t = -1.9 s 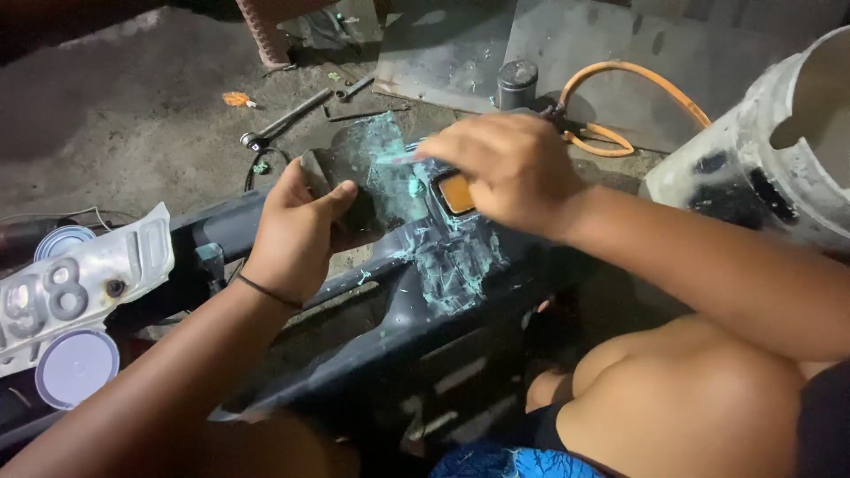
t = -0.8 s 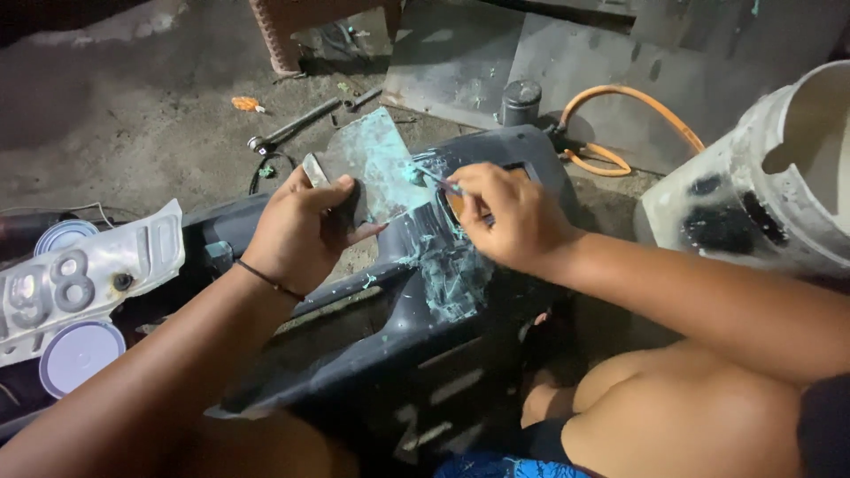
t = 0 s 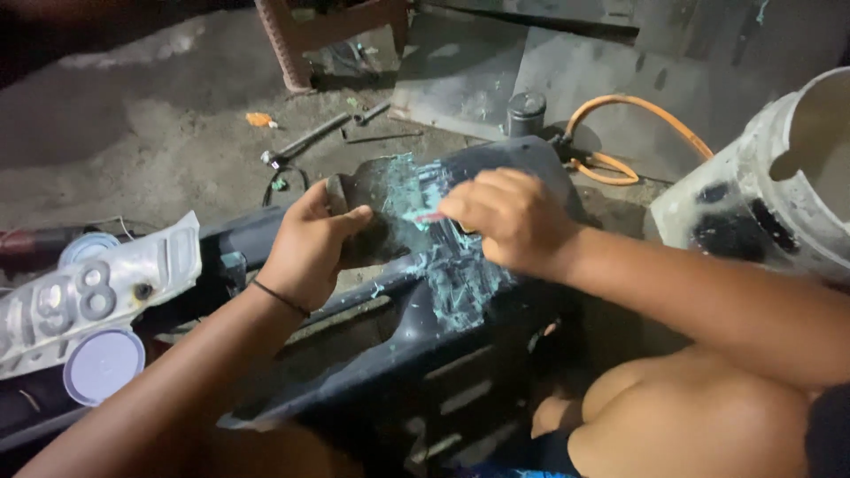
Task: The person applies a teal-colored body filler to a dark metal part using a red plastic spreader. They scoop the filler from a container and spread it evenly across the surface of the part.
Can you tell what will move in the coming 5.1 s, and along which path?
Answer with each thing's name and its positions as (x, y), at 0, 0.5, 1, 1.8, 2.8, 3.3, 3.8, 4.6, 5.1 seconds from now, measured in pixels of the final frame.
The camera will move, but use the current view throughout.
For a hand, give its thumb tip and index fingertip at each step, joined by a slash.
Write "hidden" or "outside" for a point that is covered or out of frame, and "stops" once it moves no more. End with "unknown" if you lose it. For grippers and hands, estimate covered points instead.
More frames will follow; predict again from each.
red plastic spreader: (430, 216) (441, 191) (469, 203) (455, 179) (459, 174) (436, 183) (473, 146) (431, 233) (433, 171)
metal putty scraper: (385, 207) (387, 202) (367, 174) (383, 185) (367, 186) (371, 170) (363, 171) (347, 146) (382, 170)
left hand: (361, 208)/(356, 189) (369, 208)/(366, 192) (354, 181)/(351, 161) (370, 191)/(363, 171) (355, 183)/(349, 169) (350, 184)/(344, 172) (349, 177)/(341, 153) (330, 152)/(321, 133) (366, 178)/(358, 165)
right hand: (481, 202)/(443, 211) (468, 197)/(449, 190) (482, 211)/(480, 191) (468, 189)/(461, 162) (478, 183)/(476, 164) (450, 202)/(453, 202) (495, 146)/(488, 130) (465, 210)/(427, 222) (452, 186)/(439, 179)

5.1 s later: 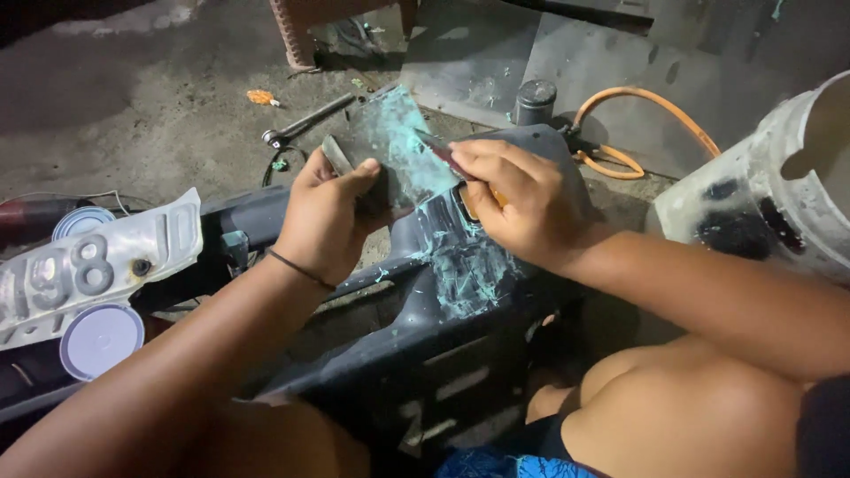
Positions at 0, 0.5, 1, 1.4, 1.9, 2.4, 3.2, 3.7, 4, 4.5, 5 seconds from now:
red plastic spreader: (445, 155) (453, 151) (493, 138) (478, 146) (467, 164) (457, 179) (450, 255) (455, 164) (453, 170) (457, 188) (494, 150)
metal putty scraper: (390, 153) (388, 139) (356, 128) (394, 145) (384, 149) (381, 167) (370, 155) (399, 157) (388, 154) (378, 143) (363, 149)
left hand: (374, 160)/(366, 147) (363, 157)/(356, 141) (335, 145)/(323, 119) (380, 157)/(368, 124) (372, 151)/(362, 122) (374, 161)/(367, 136) (361, 154)/(344, 125) (379, 163)/(371, 146) (369, 163)/(360, 149) (362, 157)/(354, 142) (350, 157)/(338, 128)
right hand: (464, 172)/(452, 164) (465, 181)/(470, 183) (507, 141)/(514, 112) (494, 153)/(496, 133) (483, 169)/(477, 146) (482, 177)/(455, 170) (476, 247)/(454, 261) (469, 186)/(471, 183) (473, 193)/(471, 197) (471, 195)/(469, 201) (511, 160)/(506, 139)

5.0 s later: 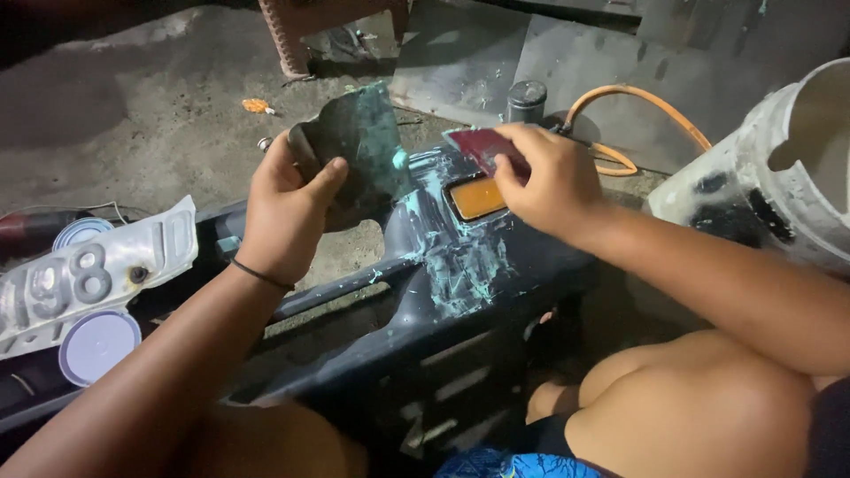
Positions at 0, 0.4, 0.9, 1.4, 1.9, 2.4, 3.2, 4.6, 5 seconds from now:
red plastic spreader: (482, 150) (487, 157) (469, 192) (478, 175) (473, 174) (447, 222) (443, 218) (451, 192) (460, 173)
metal putty scraper: (353, 151) (381, 197) (410, 239) (400, 221) (408, 211) (408, 239) (402, 221) (392, 196) (396, 204)
left hand: (340, 159)/(328, 132) (374, 190)/(369, 166) (383, 227)/(392, 213) (371, 200)/(378, 189) (385, 201)/(383, 178) (390, 211)/(392, 199) (367, 205)/(373, 202) (360, 188)/(356, 176) (365, 192)/(364, 179)
right hand: (500, 159)/(494, 139) (503, 154)/(492, 123) (483, 177)/(458, 151) (491, 165)/(476, 132) (493, 160)/(472, 130) (467, 207)/(439, 210) (465, 199)/(451, 210) (489, 177)/(466, 191) (494, 165)/(475, 174)

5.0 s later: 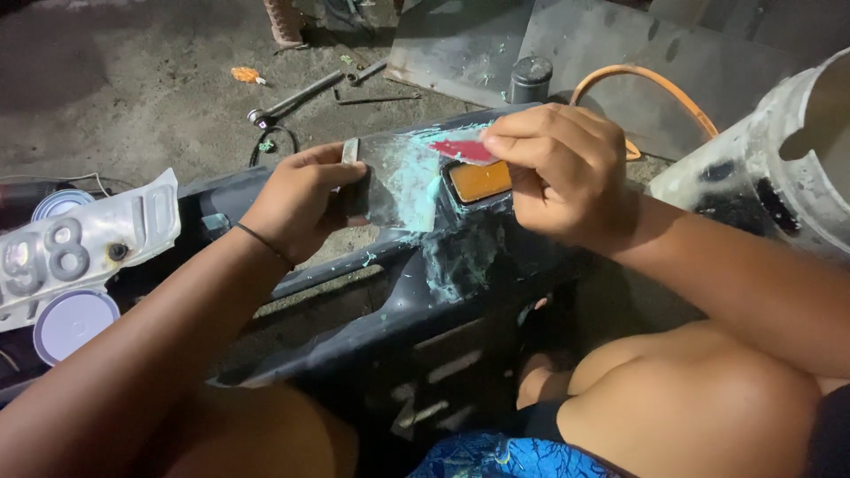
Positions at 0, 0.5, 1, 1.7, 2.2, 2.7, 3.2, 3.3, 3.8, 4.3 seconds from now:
red plastic spreader: (465, 150) (458, 163) (461, 164) (456, 174) (478, 128) (460, 168) (470, 153) (470, 143) (491, 169) (464, 122)
metal putty scraper: (394, 182) (391, 168) (385, 168) (382, 164) (380, 161) (386, 167) (379, 168) (389, 172) (331, 100) (393, 159)
left hand: (362, 168)/(360, 155) (354, 161)/(355, 150) (351, 159)/(347, 148) (342, 160)/(343, 145) (349, 146)/(342, 127) (358, 147)/(352, 124) (355, 155)/(343, 135) (359, 161)/(352, 145) (295, 109)/(294, 86) (367, 151)/(375, 120)
right hand: (501, 143)/(482, 152) (501, 160)/(483, 169) (499, 158)/(481, 167) (485, 177)/(462, 184) (514, 121)/(506, 108) (479, 148)/(459, 122) (493, 147)/(481, 112) (491, 149)/(477, 127) (481, 161)/(487, 163) (510, 116)/(476, 88)

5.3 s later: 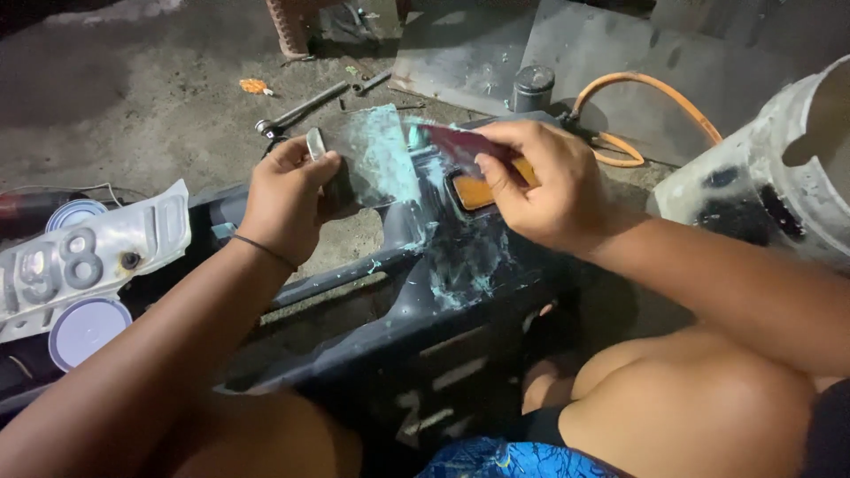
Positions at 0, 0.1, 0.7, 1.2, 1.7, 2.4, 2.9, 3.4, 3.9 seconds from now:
red plastic spreader: (465, 146) (454, 151) (452, 201) (479, 143) (459, 181) (450, 144) (446, 149) (492, 117) (460, 173)
metal putty scraper: (367, 159) (379, 156) (339, 102) (379, 156) (387, 169) (383, 126) (379, 119) (363, 145) (404, 202)
left hand: (336, 153)/(327, 141) (347, 156)/(340, 143) (307, 125)/(309, 114) (348, 151)/(350, 126) (356, 156)/(351, 138) (341, 138)/(340, 132) (338, 140)/(339, 133) (325, 137)/(324, 114) (388, 174)/(380, 158)
right hand: (483, 159)/(481, 138) (462, 168)/(464, 161) (459, 204)/(457, 202) (501, 132)/(489, 96) (474, 169)/(459, 145) (454, 172)/(475, 177) (455, 179)/(466, 182) (519, 112)/(508, 81) (477, 157)/(451, 145)

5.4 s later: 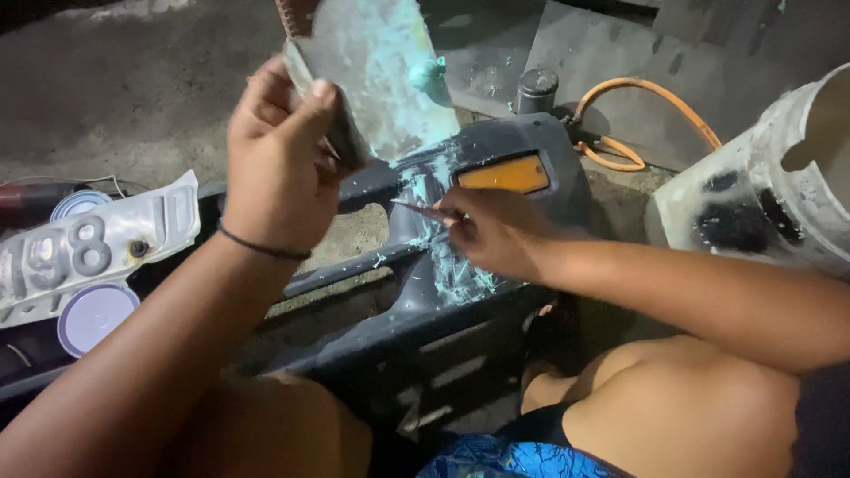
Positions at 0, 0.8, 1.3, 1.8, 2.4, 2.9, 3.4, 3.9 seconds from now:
red plastic spreader: (425, 212) (465, 169) (449, 196) (456, 146) (491, 148) (469, 166) (537, 184) (516, 203)
metal putty scraper: (375, 80) (397, 168) (346, 124) (388, 131) (395, 182) (412, 189) (401, 201) (399, 204)
left hand: (326, 93)/(323, 62) (377, 154)/(367, 127) (311, 117)/(298, 99) (353, 140)/(350, 130) (368, 173)/(343, 110) (412, 180)/(410, 169) (382, 214)/(390, 146) (386, 215)/(393, 147)
right hand: (448, 232)/(444, 222) (479, 154)/(466, 128) (465, 175)/(446, 152) (473, 166)/(474, 154) (507, 135)/(512, 111) (492, 138)/(488, 132) (539, 165)/(539, 148) (513, 184)/(504, 175)

